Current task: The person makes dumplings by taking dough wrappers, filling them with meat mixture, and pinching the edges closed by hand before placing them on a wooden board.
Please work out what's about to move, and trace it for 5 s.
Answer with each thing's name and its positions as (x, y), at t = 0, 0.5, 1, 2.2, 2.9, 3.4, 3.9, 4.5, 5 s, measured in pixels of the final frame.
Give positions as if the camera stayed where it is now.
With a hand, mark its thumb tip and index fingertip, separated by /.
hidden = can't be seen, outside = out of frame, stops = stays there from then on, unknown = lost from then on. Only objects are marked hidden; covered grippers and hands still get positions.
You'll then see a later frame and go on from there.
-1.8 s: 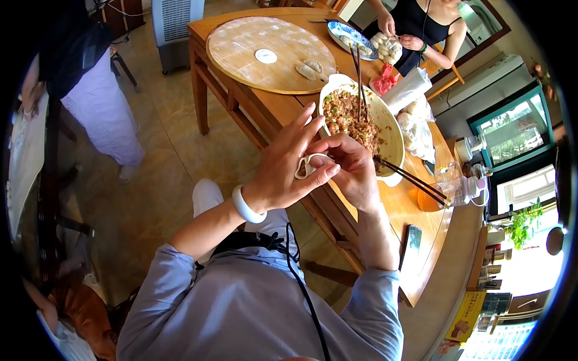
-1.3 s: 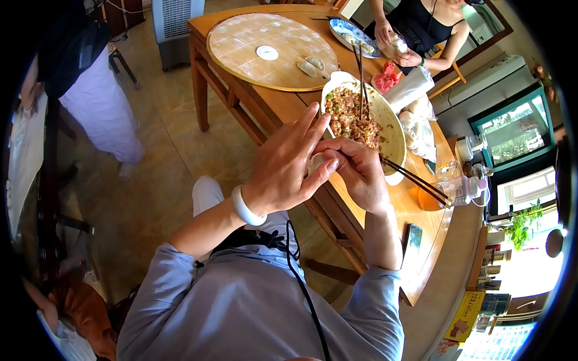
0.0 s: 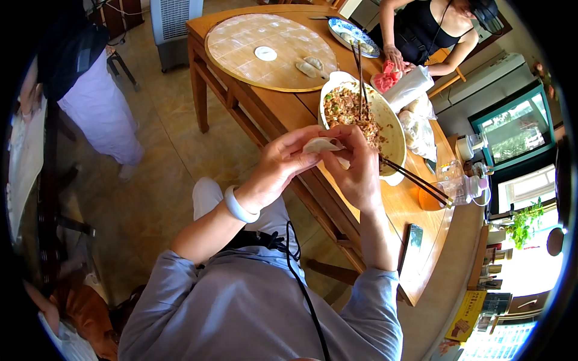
hand-pinched white dumpling: (322, 145) (314, 152) (315, 155) (314, 153) (319, 156) (317, 156) (318, 159) (314, 156) (316, 153)
left hand: (315, 151)/(318, 126) (304, 151)/(321, 139) stops
right hand: (324, 153)/(331, 135) (323, 164)/(335, 150) (330, 167)/(334, 158) (324, 162)/(328, 154) (327, 166)/(334, 155) (333, 163)/(333, 154) (331, 163)/(333, 157) (327, 164)/(327, 152) (334, 162)/(338, 144)

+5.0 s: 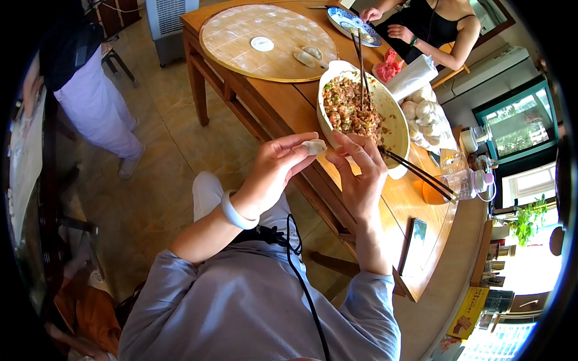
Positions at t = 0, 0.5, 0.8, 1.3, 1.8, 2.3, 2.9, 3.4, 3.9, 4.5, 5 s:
hand-pinched white dumpling: (313, 146) (315, 154) (316, 153) (311, 159) (319, 156) (321, 165) (302, 143) (286, 60) (292, 64) (298, 68) (298, 68)
left hand: (306, 147)/(318, 136) (310, 156)/(323, 142) (308, 160)/(326, 140) (309, 167)/(323, 141) (307, 167)/(308, 125) (323, 169)/(334, 129) (302, 148)/(311, 133) (288, 63)/(292, 57) (307, 61)/(310, 58) (302, 57)/(314, 56) (311, 50)/(314, 47)
right hand: (333, 155)/(336, 136) (332, 152)/(333, 146) (333, 157)/(334, 145) (326, 160)/(327, 147) (316, 164)/(322, 145) (316, 176)/(319, 148) (313, 158)/(326, 135) (332, 191)/(338, 178) (375, 197)/(376, 194) (372, 195)/(373, 192) (370, 195)/(370, 191)

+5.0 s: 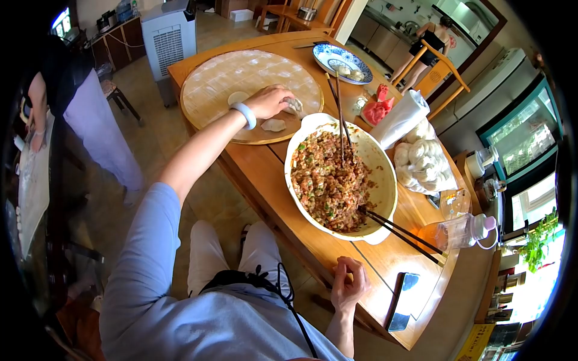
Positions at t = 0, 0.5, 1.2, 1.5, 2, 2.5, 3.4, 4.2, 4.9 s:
left hand: (287, 103)/(291, 99) (288, 105)/(291, 103) (288, 110)/(295, 106) (286, 111)/(295, 109) (276, 125)/(280, 112) (276, 120)/(285, 110) (269, 112)/(277, 105) (169, 286)/(174, 286) (175, 300)/(178, 299)
right hand: (344, 262)/(343, 260) (341, 262)/(340, 261) (341, 263)/(339, 261) (340, 261)/(339, 260) (338, 262)/(337, 259) (337, 262)/(338, 259) (337, 262)/(337, 260) (215, 257)/(210, 247) (194, 240)/(191, 224)

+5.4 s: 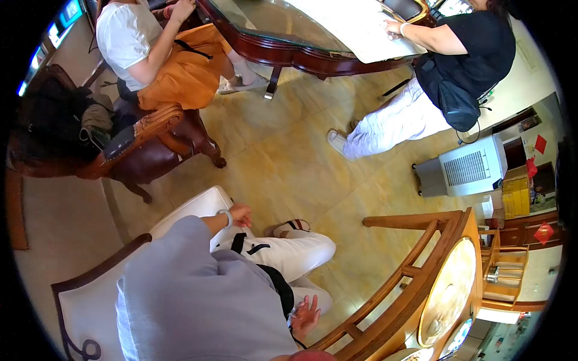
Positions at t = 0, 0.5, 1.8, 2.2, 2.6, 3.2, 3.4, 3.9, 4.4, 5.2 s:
left hand: (251, 211)/(250, 214) (252, 210)/(251, 214) (252, 212)/(251, 215) (252, 208)/(252, 214) (252, 210)/(250, 213) (252, 211)/(252, 213) (252, 210)/(251, 212) (280, 189)/(296, 203) (286, 191)/(298, 205) (345, 190)/(369, 205)

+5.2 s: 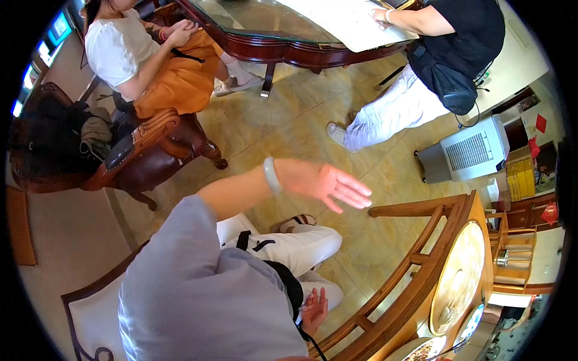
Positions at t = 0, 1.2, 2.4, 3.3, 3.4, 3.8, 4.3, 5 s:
left hand: (339, 178)/(369, 194) (257, 194)/(259, 209) (320, 251)/(324, 268) (326, 39)/(381, 69) (319, 36)/(365, 60) (367, 60)/(399, 84) (385, 161)/(390, 177) (348, 114)/(351, 119)

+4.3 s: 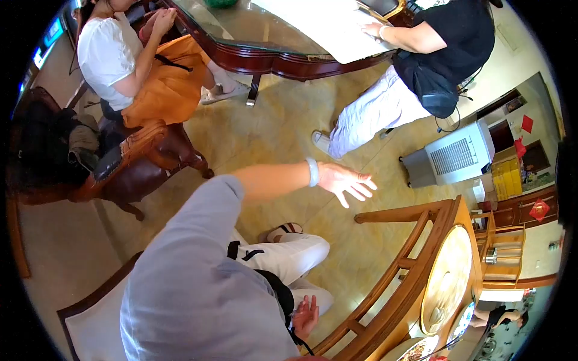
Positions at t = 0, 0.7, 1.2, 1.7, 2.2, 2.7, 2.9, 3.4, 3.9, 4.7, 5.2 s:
left hand: (371, 173)/(376, 188) (335, 127)/(337, 131) (278, 211)/(282, 221) (339, 174)/(356, 198) (293, 133)/(316, 150) (284, 132)/(306, 148) unknown
right hand: (319, 307)/(316, 297) (321, 307)/(316, 297) (319, 306)/(316, 296) (372, 301)/(373, 281) (384, 297)/(384, 282) (384, 285)/(384, 271) (384, 281)/(383, 268) (384, 279)/(382, 266) (379, 282)/(377, 269) (302, 243)/(308, 226) (262, 235)/(266, 220)

